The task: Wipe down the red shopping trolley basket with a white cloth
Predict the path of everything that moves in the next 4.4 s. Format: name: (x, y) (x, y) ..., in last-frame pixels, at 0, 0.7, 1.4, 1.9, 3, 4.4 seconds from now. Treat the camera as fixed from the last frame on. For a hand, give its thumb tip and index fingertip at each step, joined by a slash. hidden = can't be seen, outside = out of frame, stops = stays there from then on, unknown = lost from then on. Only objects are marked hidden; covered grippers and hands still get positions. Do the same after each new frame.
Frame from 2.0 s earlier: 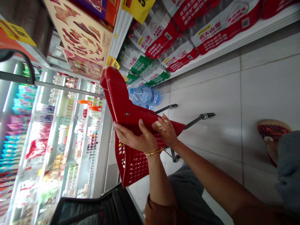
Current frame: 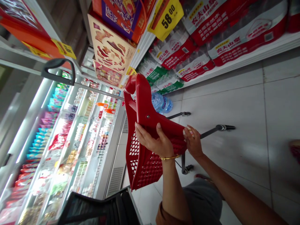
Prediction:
red shopping trolley: (146, 136) (138, 140) (130, 146) (129, 153) (127, 160) (125, 161)
white cloth: (190, 132) (165, 122) (150, 109) (136, 91) (134, 119) (138, 136)
left hand: (158, 124)/(136, 122) (153, 128)/(137, 123) (154, 137)/(142, 124) (154, 138)/(142, 126) (148, 154)/(134, 143) (147, 157)/(134, 146)
right hand: (185, 135)/(184, 128) (164, 129)/(159, 123) (153, 113)/(138, 112) (142, 99)/(127, 95) (130, 131)/(137, 122) (141, 142)/(132, 138)

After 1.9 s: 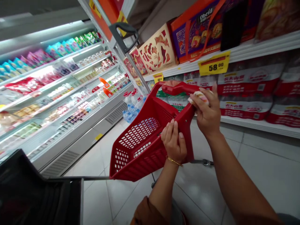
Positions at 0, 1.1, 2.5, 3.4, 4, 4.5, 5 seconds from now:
red shopping trolley: (150, 136) (141, 142) (140, 142) (140, 141) (141, 141) (139, 140) (135, 145)
white cloth: (199, 97) (189, 113) (182, 126) (172, 130) (182, 122) (194, 113) (181, 131)
left hand: (180, 135)/(176, 121) (170, 145)/(166, 130) (171, 146)/(170, 132) (167, 146)/(168, 132) (170, 145)/(169, 132) (171, 145)/(169, 132) (169, 148)/(163, 132)
right hand: (195, 104)/(190, 95) (179, 119)/(180, 116) (176, 132)/(173, 126) (167, 139)/(161, 133) (178, 130)/(173, 122) (185, 120)/(183, 115) (169, 136)/(170, 129)

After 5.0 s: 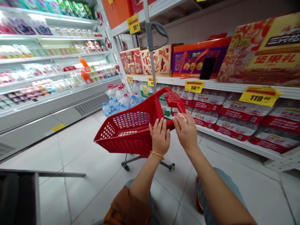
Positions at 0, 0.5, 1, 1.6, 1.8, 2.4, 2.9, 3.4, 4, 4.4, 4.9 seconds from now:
red shopping trolley: (142, 127) (135, 127) (137, 126) (145, 123) (145, 124) (144, 124) (144, 123) (143, 123) (142, 123) (140, 123) (140, 121)
white cloth: (181, 117) (169, 125) (167, 131) (175, 129) (179, 127) (183, 112) (178, 118) (177, 122) (178, 113) (177, 115) (169, 126)
left hand: (168, 131)/(166, 120) (159, 134)/(161, 124) (159, 133)/(161, 123) (168, 133)/(169, 125) (169, 133)/(169, 125) (168, 132)/(167, 125) (167, 133)/(166, 126) (166, 133)/(165, 127) (164, 135)/(163, 129) (162, 137)/(161, 132) (163, 140)/(161, 133)
right hand: (174, 120)/(173, 117) (163, 129)/(164, 123) (162, 135)/(161, 128) (172, 136)/(168, 128) (175, 133)/(172, 126) (183, 114)/(179, 113) (176, 124)/(172, 120) (174, 128)/(170, 124) (178, 115)/(174, 116) (177, 118)/(173, 119) (166, 133)/(162, 131)

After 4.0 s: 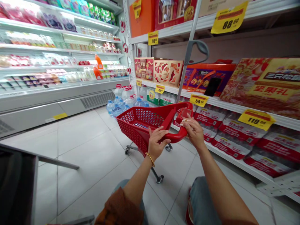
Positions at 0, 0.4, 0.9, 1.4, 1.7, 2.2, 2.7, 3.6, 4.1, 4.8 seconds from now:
red shopping trolley: (152, 125) (150, 124) (151, 123) (152, 122) (156, 121) (161, 126) (162, 131) (175, 127) (176, 125) (173, 127)
white cloth: (185, 122) (184, 123) (176, 131) (182, 124) (182, 123) (179, 130) (178, 137) (184, 134) (198, 127) (181, 136)
left hand: (170, 139)/(169, 133) (168, 140)/(167, 135) (169, 143)/(167, 136) (167, 140)/(166, 136) (170, 141)/(170, 131) (178, 145)/(180, 134) (172, 151)/(176, 144) (185, 150)/(186, 140) (189, 149)/(187, 141) (185, 150)/(184, 142)
right hand: (185, 123)/(181, 124) (183, 126)/(180, 126) (173, 137)/(169, 135) (181, 127)/(177, 128) (181, 126)/(176, 128) (177, 134)/(173, 132) (175, 142)/(170, 139) (183, 138)/(179, 134) (200, 129)/(195, 126) (182, 140)/(178, 137)

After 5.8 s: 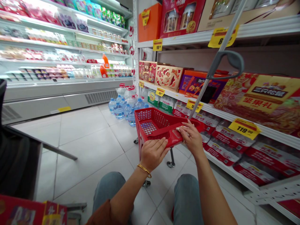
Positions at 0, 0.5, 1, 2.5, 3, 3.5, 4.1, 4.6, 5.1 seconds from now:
red shopping trolley: (160, 126) (159, 127) (158, 127) (161, 130) (160, 130) (162, 130) (162, 130) (162, 132) (164, 133)
white cloth: (180, 129) (182, 126) (168, 133) (184, 128) (162, 135) (170, 132) (181, 128) (176, 130) (176, 131)
left hand: (169, 148)/(168, 141) (168, 148)/(167, 141) (167, 148)/(166, 142) (165, 149)/(165, 143) (159, 151)/(159, 145) (158, 151)/(159, 145) (158, 150)/(159, 144) (149, 145)/(151, 141) (160, 143)/(164, 136)
right hand: (181, 129)/(178, 128) (183, 126)/(181, 125) (165, 138)/(163, 136) (184, 128)/(182, 127) (160, 139)/(158, 137) (170, 135)/(168, 133) (181, 129)/(178, 128) (177, 132)/(174, 130) (176, 133)/(174, 132)

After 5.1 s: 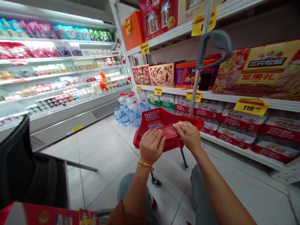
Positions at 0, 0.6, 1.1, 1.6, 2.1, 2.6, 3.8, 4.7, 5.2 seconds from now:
white cloth: (177, 124) (177, 126) (183, 125) (181, 127) (177, 128) (185, 126) (177, 128) (186, 124) (168, 131)
left hand: (163, 138)/(165, 132) (176, 139)/(177, 131) (176, 139)/(176, 131) (176, 139)/(176, 131) (173, 140)/(174, 132) (171, 140)/(172, 133) (166, 139)/(168, 133) (166, 139)/(167, 133) (164, 140)/(166, 134)
right hand: (177, 126)/(174, 125) (176, 129)/(174, 127) (183, 127)/(181, 126) (182, 128)/(179, 126) (178, 131)/(175, 129) (185, 128)/(183, 127) (178, 131)/(176, 129) (187, 126)/(185, 124) (166, 134)/(165, 131)

